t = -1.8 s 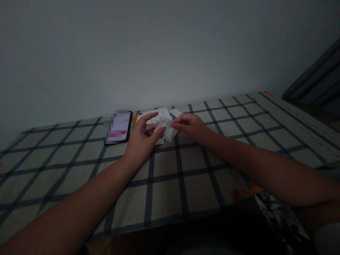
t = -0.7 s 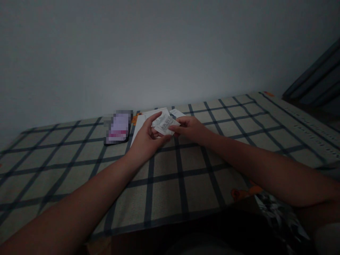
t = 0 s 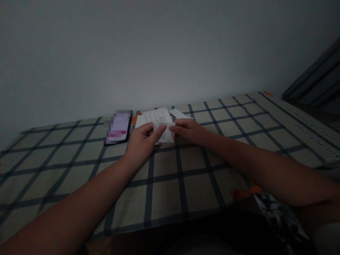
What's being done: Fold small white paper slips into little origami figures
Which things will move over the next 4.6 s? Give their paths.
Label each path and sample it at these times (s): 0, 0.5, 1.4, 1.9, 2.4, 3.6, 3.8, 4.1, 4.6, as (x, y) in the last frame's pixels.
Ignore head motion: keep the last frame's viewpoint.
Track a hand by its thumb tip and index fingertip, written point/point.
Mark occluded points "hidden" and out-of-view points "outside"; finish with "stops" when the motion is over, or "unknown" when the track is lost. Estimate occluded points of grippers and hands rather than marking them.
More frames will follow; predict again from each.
folded white paper slip: (166, 132) (166, 139) (163, 135) (163, 130) (174, 116) (173, 119) (173, 120) (173, 120) (178, 120)
left hand: (166, 128)/(164, 133) (168, 131)/(169, 141) (159, 127)/(161, 140) unknown
right hand: (169, 131)/(175, 138) (168, 141)/(180, 144) (168, 138)/(175, 145) (171, 131)/(177, 139) (178, 118)/(179, 121) (179, 120)/(179, 122) (178, 121)/(179, 123) (180, 116)/(180, 121) (182, 115)/(181, 118)

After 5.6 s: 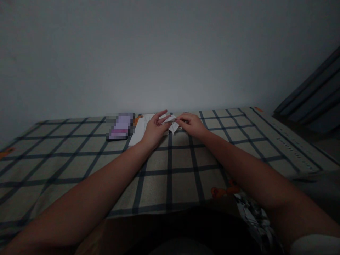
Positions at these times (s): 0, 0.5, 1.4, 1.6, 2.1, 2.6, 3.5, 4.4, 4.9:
folded white paper slip: (173, 123) (174, 125) (173, 130) (174, 131) (172, 126) (173, 125) (168, 125) (171, 123) (172, 125)
left hand: (173, 123)/(168, 111) (173, 122)/(169, 112) (176, 128)/(171, 117) (176, 130)/(174, 121) (175, 125)/(172, 117) (177, 126)/(171, 115) (170, 125)/(170, 115) (175, 125)/(169, 112) (176, 127)/(168, 112)

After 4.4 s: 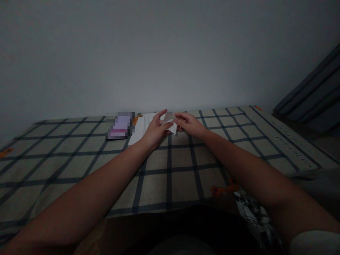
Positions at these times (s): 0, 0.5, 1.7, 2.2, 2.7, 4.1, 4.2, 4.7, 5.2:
folded white paper slip: (170, 122) (172, 124) (167, 120) (167, 120) (167, 120) (172, 130) (172, 130) (171, 133) (171, 133)
left hand: (174, 124)/(168, 111) (175, 126)/(168, 111) (172, 122)/(162, 109) (172, 122)/(161, 108) (172, 122)/(161, 109) (172, 120)/(170, 116) (172, 119)/(170, 115) (173, 121)/(173, 121) (174, 121)/(174, 121)
right hand: (173, 121)/(171, 118) (174, 122)/(170, 117) (173, 121)/(174, 121) (171, 125)/(175, 130) (171, 128)/(174, 132) (175, 120)/(176, 124) (175, 121)/(176, 125) (173, 123)/(175, 128) (173, 125)/(174, 128)

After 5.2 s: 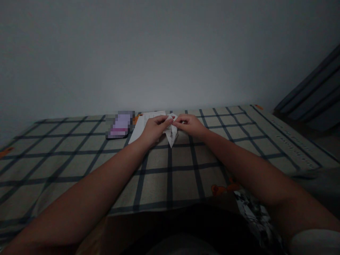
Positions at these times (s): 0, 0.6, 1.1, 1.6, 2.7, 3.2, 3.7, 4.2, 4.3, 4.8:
folded white paper slip: (171, 132) (170, 134) (169, 133) (172, 126) (173, 119) (176, 118) (174, 122) (173, 122) (173, 123) (176, 126)
left hand: (174, 120)/(175, 120) (174, 119)/(173, 123) (168, 117)/(172, 119) (175, 122)/(173, 115) (168, 115)/(172, 113) (172, 117)/(175, 116) (174, 119)/(174, 119) (174, 120)/(172, 120) (174, 121)/(171, 122) (176, 124)/(173, 126)
right hand: (173, 124)/(174, 127) (172, 125)/(174, 128) (172, 127)/(171, 128) (175, 120)/(173, 121) (176, 116)/(175, 117) (177, 115)/(177, 116) (176, 117)/(176, 118) (175, 118)/(175, 120) stops

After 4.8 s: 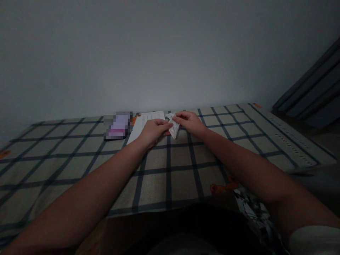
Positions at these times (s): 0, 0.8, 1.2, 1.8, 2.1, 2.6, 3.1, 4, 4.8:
folded white paper slip: (174, 126) (174, 128) (174, 128) (174, 128) (174, 128) (175, 125) (172, 121) (173, 121) (173, 119)
left hand: (175, 124)/(171, 126) (175, 124)/(174, 129) (175, 125)/(174, 130) (175, 124)/(173, 129) (174, 125)/(174, 129) (174, 123)/(175, 124) (171, 120)/(171, 114) stops
right hand: (173, 119)/(173, 122) (173, 118)/(175, 121) (175, 115)/(173, 118) (176, 114)/(174, 117) (176, 114)/(174, 117) (177, 111)/(176, 114) (173, 117)/(176, 117) stops

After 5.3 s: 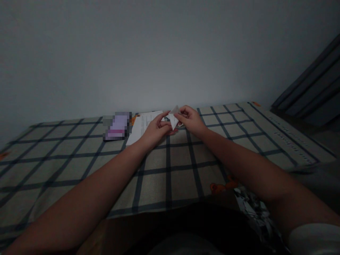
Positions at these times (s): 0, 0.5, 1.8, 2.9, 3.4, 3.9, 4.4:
folded white paper slip: (173, 118) (170, 121) (169, 117) (165, 119) (168, 122) stops
left hand: (174, 128)/(171, 112) (170, 120)/(166, 111) (169, 122)/(160, 103) (162, 113)/(157, 108) (167, 122)/(160, 105) (168, 121)/(161, 107) (168, 119)/(158, 104)
right hand: (173, 116)/(178, 116) (172, 118)/(173, 114) (171, 120)/(171, 115) (175, 125)/(170, 125) (173, 123)/(170, 115) (175, 123)/(173, 120) (172, 124)/(174, 119)

